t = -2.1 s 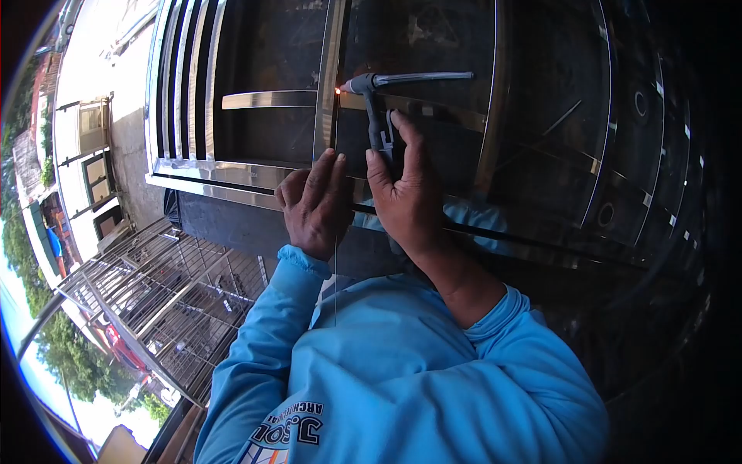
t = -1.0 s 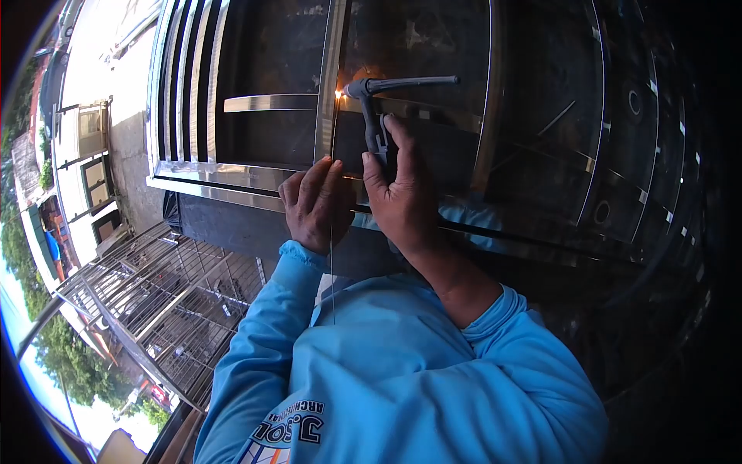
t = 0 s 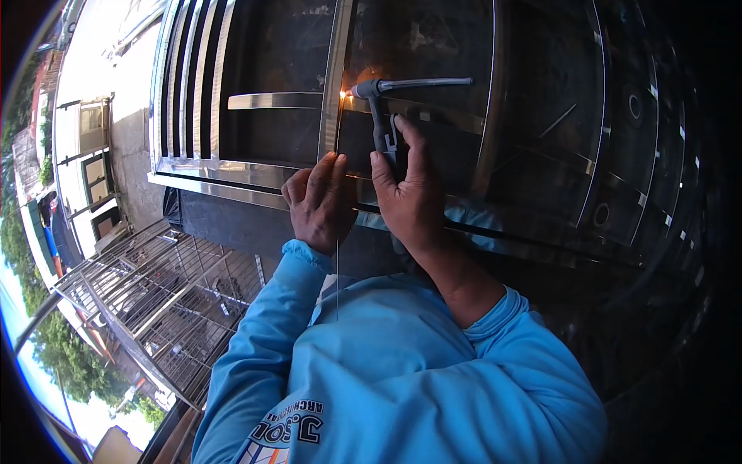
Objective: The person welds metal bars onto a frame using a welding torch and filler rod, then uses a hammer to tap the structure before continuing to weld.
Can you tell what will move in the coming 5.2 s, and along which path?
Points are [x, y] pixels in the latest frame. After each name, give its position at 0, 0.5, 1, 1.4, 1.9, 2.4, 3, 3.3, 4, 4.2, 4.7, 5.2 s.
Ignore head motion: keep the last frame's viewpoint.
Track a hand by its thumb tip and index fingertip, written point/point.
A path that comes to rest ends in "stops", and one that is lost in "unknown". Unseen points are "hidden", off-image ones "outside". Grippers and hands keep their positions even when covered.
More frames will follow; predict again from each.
left hand: [343, 187]/[341, 158] [345, 188]/[342, 158] [345, 184]/[344, 157] [345, 182]/[345, 156] [347, 183]/[346, 155] [345, 184]/[345, 154] [345, 187]/[344, 153] [347, 191]/[344, 160] [346, 201]/[338, 174] [341, 200]/[336, 173] [338, 196]/[336, 185] [340, 197]/[337, 185]

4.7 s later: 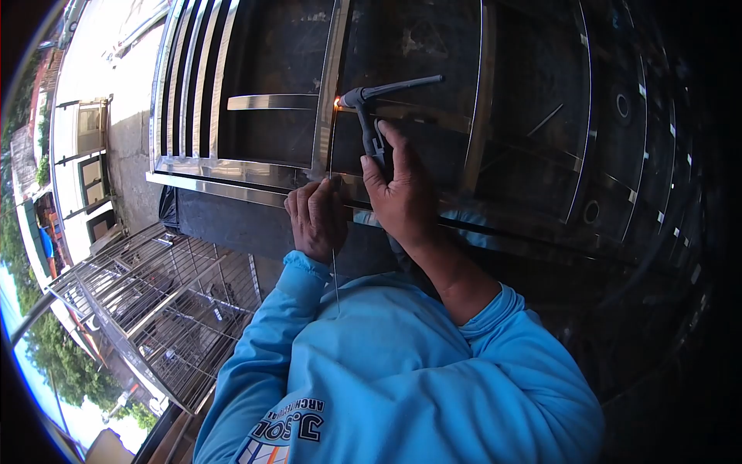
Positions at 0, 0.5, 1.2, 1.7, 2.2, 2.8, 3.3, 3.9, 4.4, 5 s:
TIG welding torch: [370, 138] [369, 138] [371, 137] [374, 138] [372, 139] [370, 139] [371, 141] [371, 141] [370, 142] [385, 141]
left hand: [332, 193]/[329, 181] [333, 194]/[331, 181] [338, 189]/[331, 175] [340, 190]/[331, 176] [342, 190]/[331, 176] [342, 189]/[331, 174] stops
right hand: [366, 159]/[385, 121] [364, 160]/[381, 123] [363, 161]/[383, 124] [366, 159]/[386, 122] [367, 161]/[385, 126] [365, 161]/[383, 126] [366, 162]/[384, 127] [366, 163]/[385, 127] [366, 163]/[385, 127] [382, 157]/[403, 124]

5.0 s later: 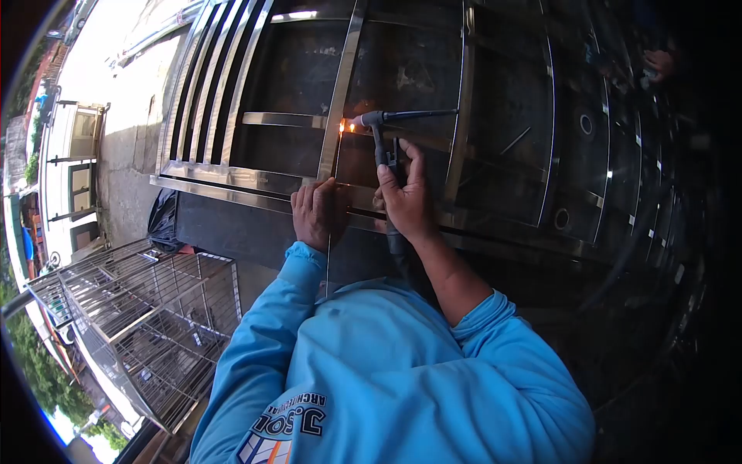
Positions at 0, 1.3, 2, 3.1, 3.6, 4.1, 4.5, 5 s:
TIG welding torch: [383, 157] [530, 245] hidden [304, 93] [305, 96] stops
thin metal filler rod: [332, 211] [388, 198] [304, 215] [293, 192] stops
left hand: [343, 195]/[332, 179] [386, 201]/[386, 198] [313, 193]/[306, 175] [296, 199]/[293, 180] [299, 204]/[297, 182] stops
right hand: [380, 169]/[397, 144] [539, 246]/[539, 224] unknown

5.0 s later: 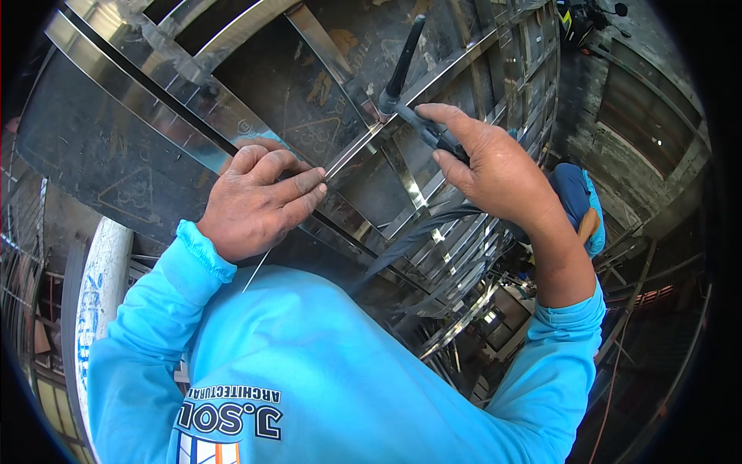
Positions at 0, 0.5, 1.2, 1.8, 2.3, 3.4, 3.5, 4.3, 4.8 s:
TIG welding torch: [432, 132] [476, 270] [435, 325] [442, 321] [487, 333] [476, 234] [471, 230] [452, 224] [446, 225]
thin metal filler rod: [306, 194] [296, 197] [341, 249] [359, 289] [375, 264] [385, 251] stops
left hand: [295, 205]/[318, 184] [298, 203]/[322, 193] [344, 249]/[357, 236] [359, 286]/[375, 282] [374, 260]/[398, 251] [370, 262]/[394, 248] stops
right hand: [441, 157]/[426, 107] [465, 287]/[495, 262] [430, 330]/[444, 321] [437, 328]/[451, 317] [483, 341]/[503, 331] [474, 249]/[485, 220] [470, 246]/[479, 215] [454, 237]/[454, 210] [449, 243]/[449, 216]

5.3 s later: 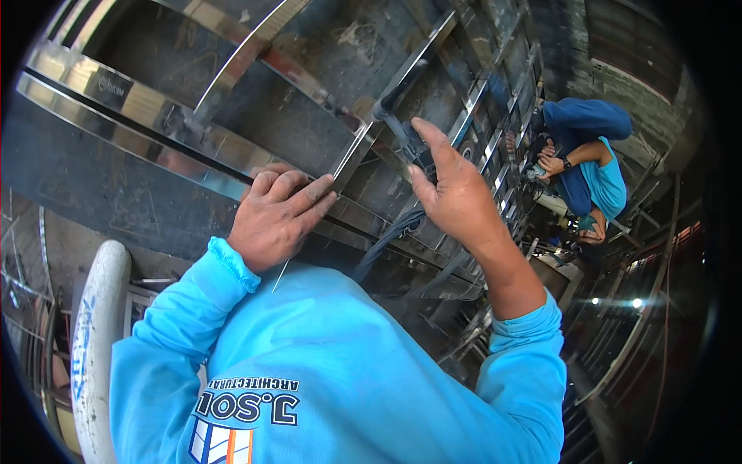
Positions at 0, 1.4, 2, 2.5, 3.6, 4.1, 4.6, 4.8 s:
TIG welding torch: [406, 143] [468, 85] [459, 81] stops
thin metal filler rod: [319, 202] [409, 102] [408, 99] [411, 100] [404, 92] stops
left hand: [305, 220]/[328, 194] [402, 103]/[428, 89] [402, 100]/[422, 90] [401, 105]/[426, 95] [395, 100]/[417, 87] stops
right hand: [413, 168]/[419, 121] [467, 91]/[469, 83] [452, 88]/[466, 81] stops

